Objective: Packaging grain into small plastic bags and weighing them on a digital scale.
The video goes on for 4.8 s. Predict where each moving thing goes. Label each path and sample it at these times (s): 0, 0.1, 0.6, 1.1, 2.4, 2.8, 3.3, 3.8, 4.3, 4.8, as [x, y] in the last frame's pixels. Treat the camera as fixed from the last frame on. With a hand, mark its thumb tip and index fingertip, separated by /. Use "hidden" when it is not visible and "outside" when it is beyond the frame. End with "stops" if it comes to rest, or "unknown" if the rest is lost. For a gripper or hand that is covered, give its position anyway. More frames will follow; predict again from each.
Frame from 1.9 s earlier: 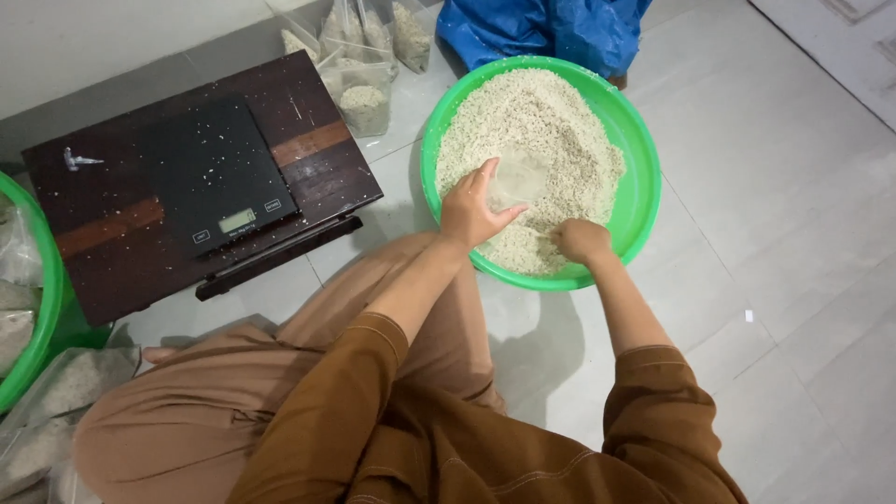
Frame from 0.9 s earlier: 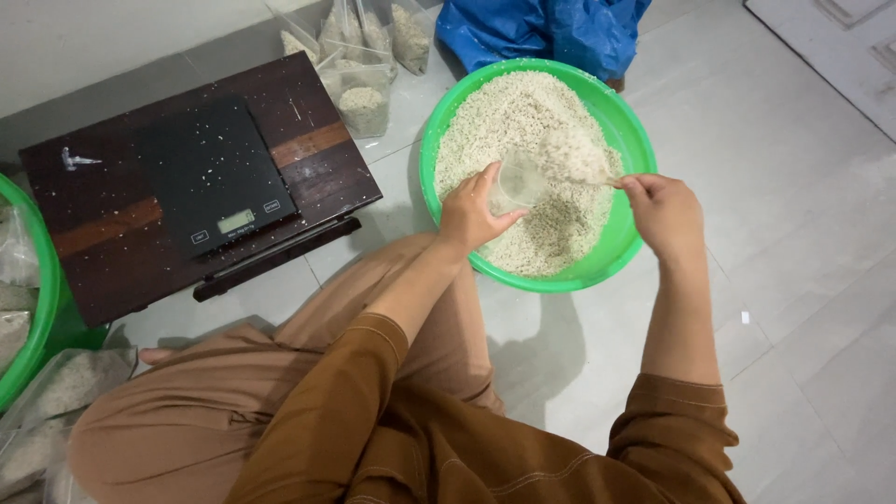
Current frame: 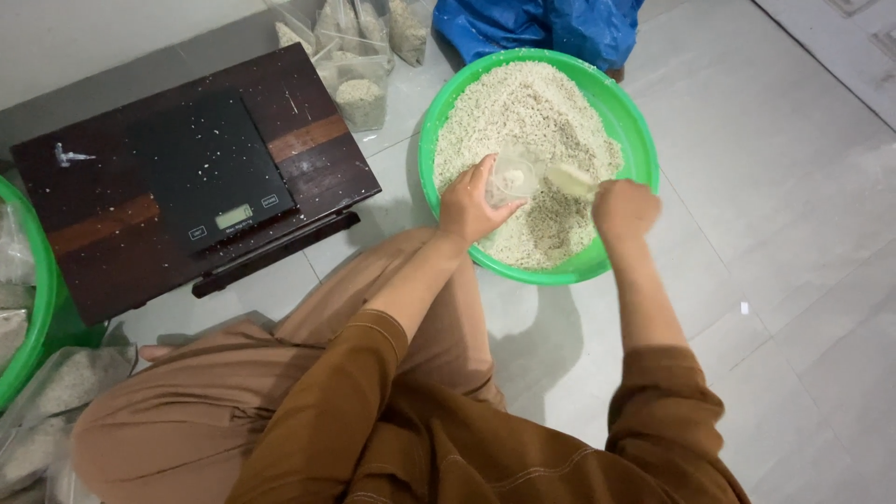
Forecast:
pale yellow scoop spoon: [574, 182] [555, 201] [535, 215] [597, 161] [522, 226] [559, 185] [572, 164] [567, 164] [569, 218] [555, 229]
right hand: [608, 197]/[606, 202] [580, 206]/[582, 212] [560, 220]/[557, 225] [635, 183]/[625, 184] [548, 229]/[546, 236] [600, 210]/[587, 209] [612, 191]/[610, 191] [609, 192]/[609, 189] [610, 228]/[607, 230] [526, 208]/[538, 165]

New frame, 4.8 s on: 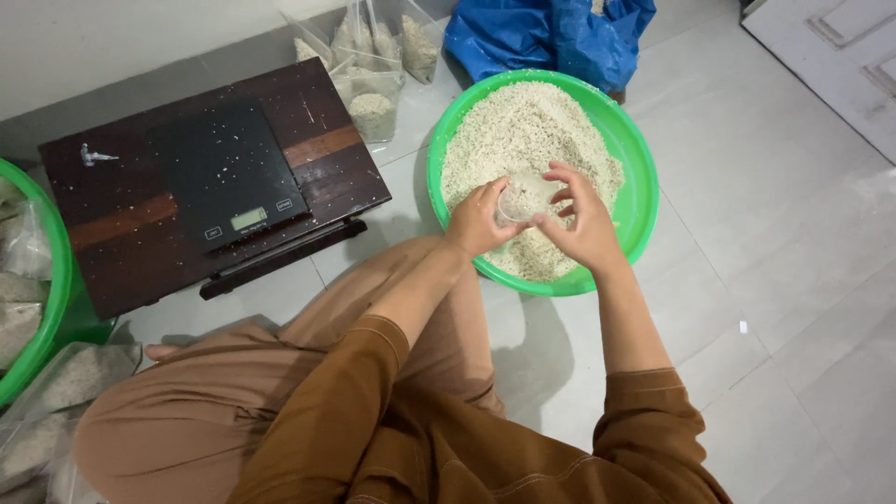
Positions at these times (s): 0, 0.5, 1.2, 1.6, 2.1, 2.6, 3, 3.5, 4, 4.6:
clear zip bag of grain: [524, 199] [521, 197] [536, 189] [529, 186] [523, 174] [526, 179] stops
pale yellow scoop spoon: [562, 239] [542, 253] [542, 253] [542, 253] [557, 234] [557, 233] [552, 212] [544, 217] [613, 164] [579, 163]
left hand: [531, 228]/[507, 180] [529, 234]/[504, 171] [530, 235]/[501, 187] [526, 224]/[503, 183] [522, 217]/[495, 166] [525, 222]/[501, 168] [523, 222]/[499, 168] [521, 216]/[497, 164] stops
right hand: [534, 218]/[546, 177] [531, 207]/[537, 206] [565, 179]/[572, 183] [551, 188]/[558, 190] [576, 221]/[576, 215] [582, 230]/[584, 222] [576, 216]/[580, 218] [563, 230]/[566, 234] [639, 196]/[628, 202] [609, 203]/[614, 183]

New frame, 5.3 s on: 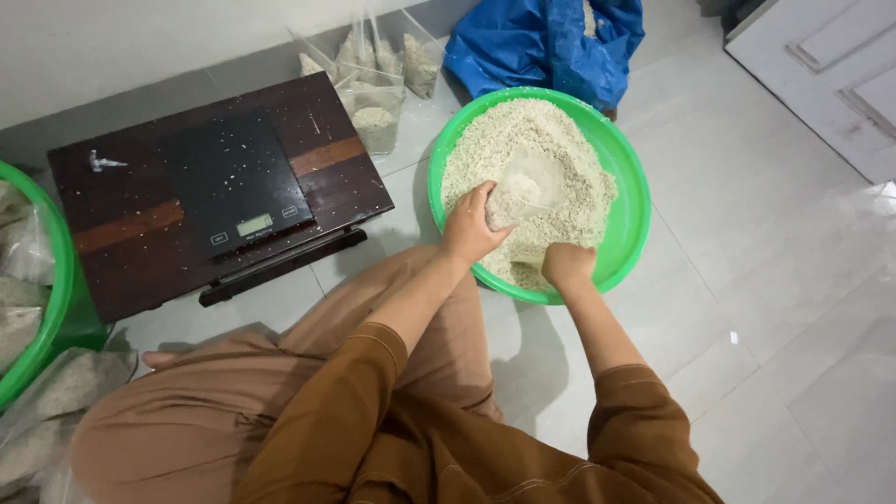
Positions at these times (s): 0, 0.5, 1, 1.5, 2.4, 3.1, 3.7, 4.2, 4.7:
clear zip bag of grain: [522, 192] [508, 195] [543, 205] [540, 191] [381, 160] [219, 138] stops
left hand: [515, 225]/[495, 182] [511, 230]/[486, 180] [529, 256]/[493, 202] [524, 245]/[497, 202] [339, 138]/[333, 123] [160, 142]/[154, 119] [151, 333]/[153, 319] [173, 317]/[175, 303] [171, 317]/[177, 306]
right hand: [557, 260]/[557, 262] [538, 201]/[541, 194] [580, 197]/[580, 193] [578, 190]/[579, 190] [420, 119]/[423, 115] [241, 130]/[224, 86] [325, 266]/[318, 247] [311, 266]/[300, 256] [311, 266]/[301, 260]

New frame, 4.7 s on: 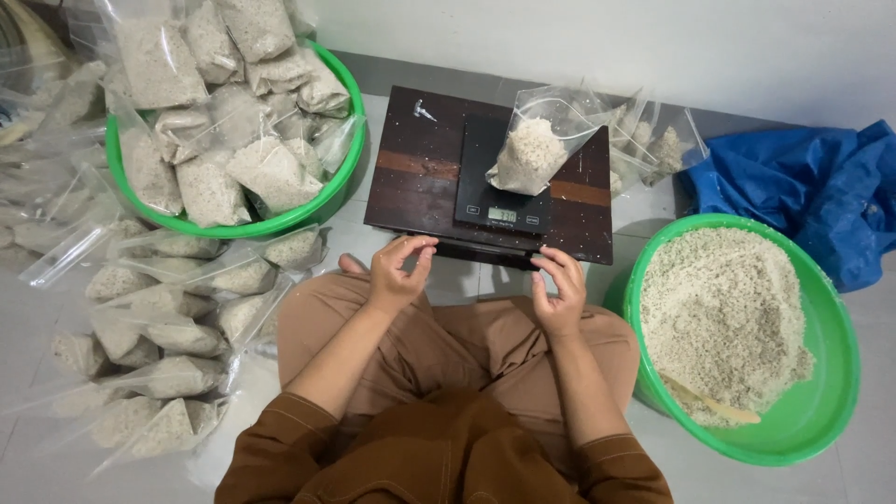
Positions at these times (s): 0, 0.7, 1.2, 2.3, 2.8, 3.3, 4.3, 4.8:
clear zip bag of grain: [535, 147] [535, 147] [584, 166] [683, 272] [679, 268] [687, 265] [690, 266] [692, 280]
pale yellow scoop spoon: [707, 402] [707, 402] [707, 402] [716, 343] [716, 339] [713, 338] [707, 335] [720, 350]
left hand: [429, 247]/[437, 243] [535, 191]/[490, 134] [583, 202]/[567, 142] [714, 270]/[712, 272] [707, 269]/[708, 263] [713, 263]/[714, 261] [715, 269]/[717, 267] [665, 286]/[706, 263]
right hand: [535, 271]/[531, 262] [587, 151]/[602, 126] [617, 192]/[620, 185] [712, 374]/[714, 370] [713, 373]/[715, 367] [713, 373]/[714, 368] [716, 373]/[715, 367] [721, 381]/[726, 379]

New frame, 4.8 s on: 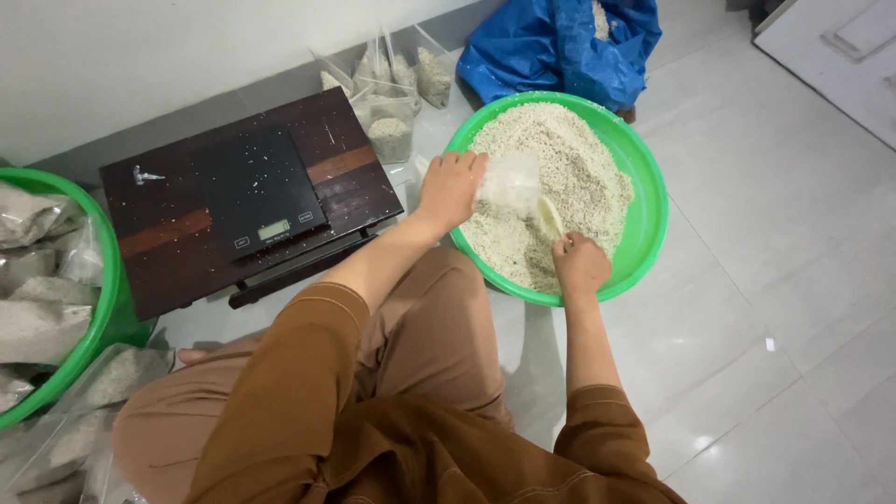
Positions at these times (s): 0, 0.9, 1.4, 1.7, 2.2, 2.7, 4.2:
clear zip bag of grain: [483, 179] [466, 208] [256, 170] [187, 172] stops
pale yellow scoop spoon: [549, 220] [518, 239] stops
left hand: [467, 198]/[482, 158] [459, 209]/[434, 159] [207, 153]/[203, 145] [140, 171]/[137, 163] [126, 229]/[114, 203] [151, 320]/[151, 308] [166, 312]/[162, 311]
right hand: [564, 246]/[570, 239] [490, 177]/[490, 178] [283, 128]/[283, 119] [217, 126]/[211, 118] [265, 194]/[248, 163] [293, 276]/[278, 261] [289, 277]/[280, 276]

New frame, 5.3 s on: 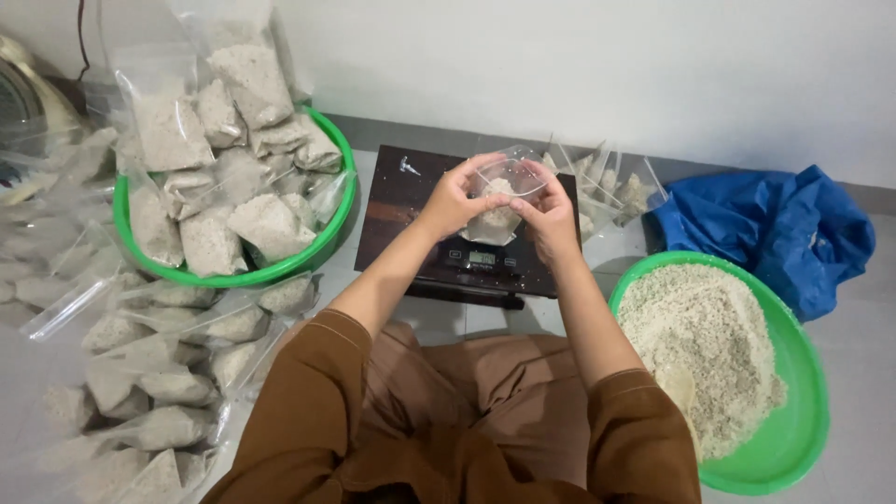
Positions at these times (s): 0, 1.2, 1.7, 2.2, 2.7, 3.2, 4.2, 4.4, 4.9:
clear zip bag of grain: [500, 200] [434, 319] [308, 376] [90, 468] outside outside outside stops
left hand: [510, 204]/[503, 157] [436, 299]/[434, 295] [319, 350]/[314, 343] [109, 429]/[108, 421] outside outside outside outside outside
right hand: [513, 202]/[535, 161] [452, 294]/[458, 290] [364, 321]/[366, 313] [172, 371]/[165, 367] outside/[36, 487] outside outside outside outside/[230, 492]

